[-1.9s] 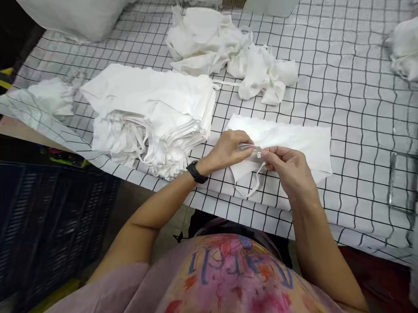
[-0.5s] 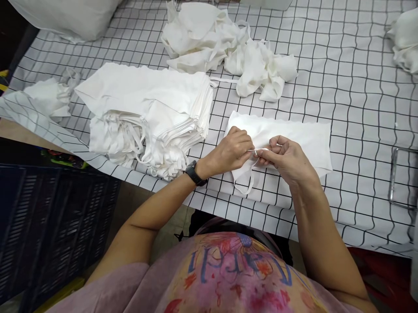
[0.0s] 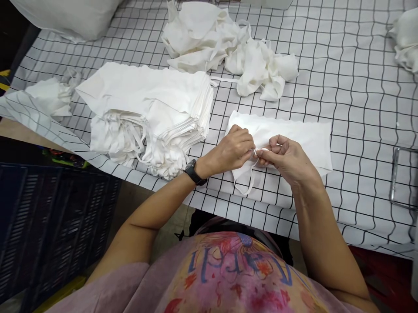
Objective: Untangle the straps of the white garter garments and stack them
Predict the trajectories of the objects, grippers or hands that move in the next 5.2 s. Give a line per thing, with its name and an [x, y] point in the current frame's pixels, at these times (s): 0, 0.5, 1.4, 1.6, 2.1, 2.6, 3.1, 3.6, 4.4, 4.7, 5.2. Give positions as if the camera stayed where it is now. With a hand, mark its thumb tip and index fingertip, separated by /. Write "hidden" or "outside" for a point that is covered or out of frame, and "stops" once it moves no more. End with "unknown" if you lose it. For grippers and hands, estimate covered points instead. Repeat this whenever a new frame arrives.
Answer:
left hand: [253, 148]/[250, 154] [249, 149]/[246, 154] [252, 148]/[250, 153] [250, 149]/[249, 153] [250, 149]/[245, 155] [255, 147]/[254, 149] [259, 152]/[259, 151] [257, 153]/[255, 155] stops
right hand: [252, 152]/[272, 146] [253, 151]/[266, 147] [254, 152]/[268, 150] [255, 151]/[269, 151] [255, 149]/[269, 150] [258, 149]/[262, 146] [258, 154]/[267, 147] [260, 155]/[265, 148] [265, 150]/[264, 153] [265, 152]/[262, 155] [263, 152]/[261, 156]

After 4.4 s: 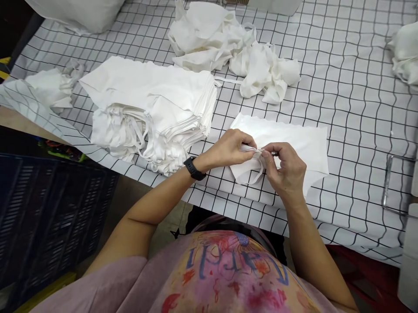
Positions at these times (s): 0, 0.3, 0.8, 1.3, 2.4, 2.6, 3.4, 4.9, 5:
white garter garment with straps: [280, 141] [280, 141] [280, 141] [279, 141] [279, 141] [280, 142] [280, 143] [280, 156] [279, 155]
left hand: [256, 152]/[256, 156] [255, 153]/[254, 157] [254, 154]/[255, 157] [248, 155]/[252, 158] [245, 154]/[249, 158] [246, 154]/[249, 158] [250, 154]/[252, 158] [218, 141]/[231, 139] [218, 141]/[230, 138]
right hand: [266, 151]/[264, 154] [266, 153]/[262, 156] [263, 153]/[261, 157] [264, 153]/[262, 157] [258, 154]/[259, 156] [258, 155]/[257, 157] [258, 157]/[257, 160] [230, 207]/[228, 211] [235, 209]/[236, 216]

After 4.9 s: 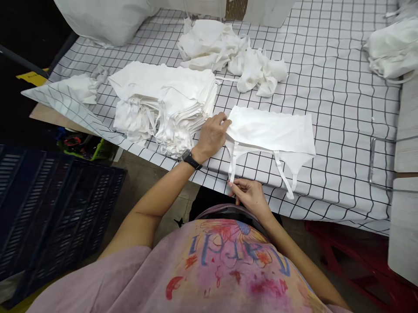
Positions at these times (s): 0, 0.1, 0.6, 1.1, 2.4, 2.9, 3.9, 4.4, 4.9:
white garter garment with straps: [271, 136] [270, 135] [268, 134] [267, 135] [268, 129] [268, 132] [273, 132] [274, 130] [271, 126]
left hand: [218, 127]/[229, 126] [217, 128]/[228, 126] [212, 131]/[224, 127] [228, 114]/[237, 114] [256, 127]/[284, 127] [259, 134]/[288, 136] [251, 120]/[257, 116] [246, 128]/[250, 122] [249, 134]/[253, 122]
right hand: [228, 183]/[227, 190] [232, 184]/[234, 192] [240, 156]/[230, 152] [313, 115]/[311, 112] [300, 137]/[286, 132] [295, 157]/[279, 142] [266, 168]/[251, 155] [249, 171]/[232, 148] [257, 187]/[247, 178]

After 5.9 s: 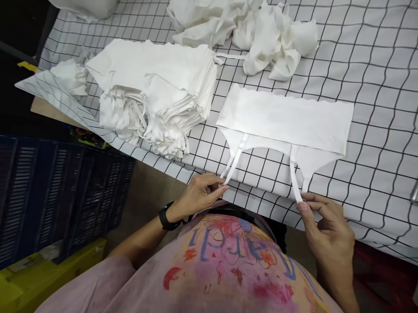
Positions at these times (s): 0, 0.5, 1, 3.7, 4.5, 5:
white garter garment with straps: [282, 124] [279, 127] [277, 126] hidden [134, 69] [135, 65]
left hand: [228, 185]/[227, 188] [222, 177]/[222, 178] [236, 95]/[244, 79] unknown
right hand: [298, 203]/[299, 207] [330, 179]/[333, 178] [344, 108]/[349, 112] [259, 207]/[273, 166] [191, 46]/[200, 56] [202, 49]/[208, 60]

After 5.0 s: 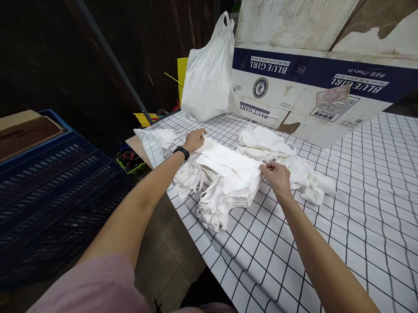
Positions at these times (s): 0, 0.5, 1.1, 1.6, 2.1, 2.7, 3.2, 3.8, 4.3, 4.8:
white garter garment with straps: [316, 185] [316, 185] [316, 185] [309, 182] [327, 190] outside hidden outside outside outside
left hand: [203, 140]/[207, 135] [206, 138]/[209, 135] [211, 137]/[213, 134] [297, 205]/[299, 205] [323, 205]/[320, 206] outside unknown
right hand: [262, 166]/[264, 172] [263, 167]/[263, 172] [263, 166]/[264, 168] [316, 188]/[318, 182] [340, 195]/[340, 204] outside unknown

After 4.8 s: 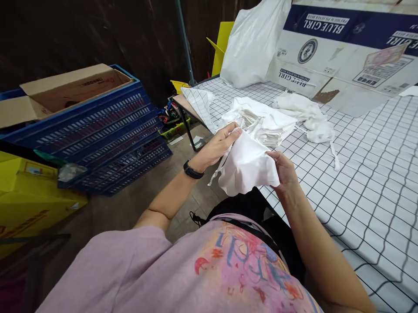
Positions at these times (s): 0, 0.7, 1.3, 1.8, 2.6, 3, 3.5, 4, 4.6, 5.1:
white garter garment with straps: [246, 164] [287, 144] [381, 148] [335, 183] [341, 194] [345, 191] [385, 181] outside outside [414, 173]
left hand: [248, 127]/[239, 139] [289, 108]/[273, 120] [381, 124]/[356, 134] [327, 206]/[317, 204] [344, 180]/[353, 183] [356, 175]/[361, 179] outside/[405, 165] [407, 145]/[381, 142] [402, 127]/[377, 125] [376, 131]/[357, 129]
right hand: [266, 150]/[257, 159] [317, 136]/[317, 146] outside [370, 217]/[365, 205] [378, 195]/[379, 197] [376, 190]/[378, 193] outside outside outside outside

